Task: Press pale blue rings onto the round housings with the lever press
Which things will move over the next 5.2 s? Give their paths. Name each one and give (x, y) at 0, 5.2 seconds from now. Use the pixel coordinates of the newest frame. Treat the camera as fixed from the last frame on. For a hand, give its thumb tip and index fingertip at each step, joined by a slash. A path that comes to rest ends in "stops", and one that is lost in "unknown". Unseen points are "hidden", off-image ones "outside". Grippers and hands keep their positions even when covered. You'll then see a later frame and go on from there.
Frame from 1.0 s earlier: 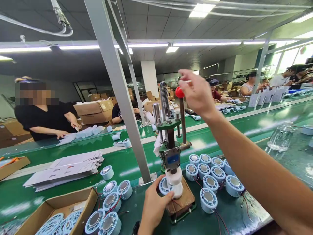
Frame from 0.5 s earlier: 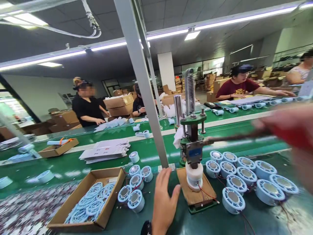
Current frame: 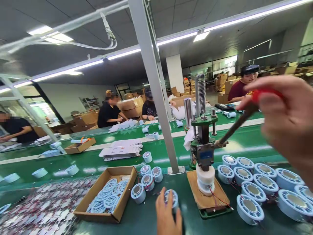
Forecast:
round pale blue housing: (171, 199) (202, 183)
left hand: (172, 209)/(172, 193) (168, 143)/(165, 141)

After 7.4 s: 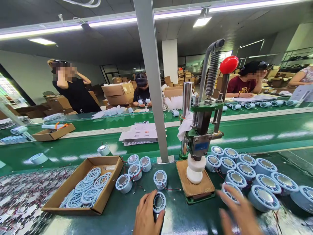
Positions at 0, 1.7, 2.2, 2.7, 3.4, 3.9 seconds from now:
press lever with red knob: (224, 84) (224, 84) (224, 84) (221, 94) (245, 96) hidden
round pale blue housing: (160, 179) (177, 215) (178, 192) (179, 172) (191, 171) (191, 171)
pale blue ring: (158, 202) (177, 213) (179, 189) (181, 169) hidden hidden
right hand: (207, 203)/(201, 184) (184, 223)/(180, 197) (240, 87)/(240, 56) (221, 52)/(209, 62) (252, 52)/(228, 59) unknown

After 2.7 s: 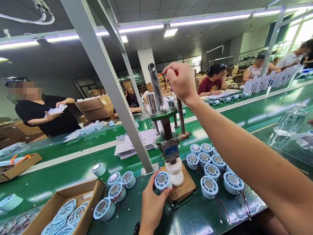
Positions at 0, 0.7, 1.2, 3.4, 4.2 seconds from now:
press lever with red knob: (179, 104) (191, 106) hidden (177, 96) (177, 96)
round pale blue housing: (163, 183) (175, 179) (176, 179) (254, 170) hidden
round pale blue housing: hidden hidden hidden (148, 199) (169, 233)
left hand: (169, 189)/(161, 173) (179, 178)/(164, 159) (179, 185)/(171, 167) (62, 203)/(68, 204) outside/(145, 225)
right hand: (169, 70)/(163, 78) (183, 73)/(170, 78) unknown

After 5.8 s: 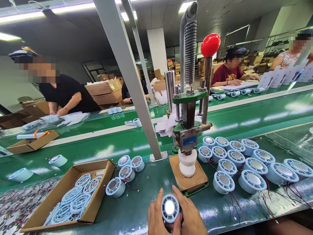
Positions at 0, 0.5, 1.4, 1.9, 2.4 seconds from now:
press lever with red knob: (208, 69) (208, 69) (205, 80) (229, 78) hidden
round pale blue housing: (170, 210) (175, 193) (184, 165) (187, 167) (186, 169)
pale blue ring: (170, 208) (176, 191) (186, 163) hidden hidden
round pale blue housing: (137, 163) (137, 163) (137, 163) (137, 163) (144, 167)
right hand: (176, 216)/(173, 189) (198, 177)/(183, 153) (203, 37)/(192, 47) (237, 32)/(215, 40) unknown

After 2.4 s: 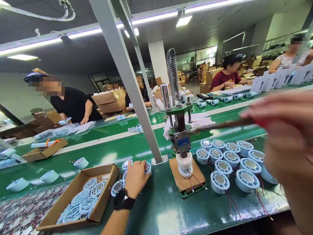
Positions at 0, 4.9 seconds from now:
round pale blue housing: (146, 169) (170, 179)
left hand: (148, 173)/(148, 168) (174, 185)/(167, 171)

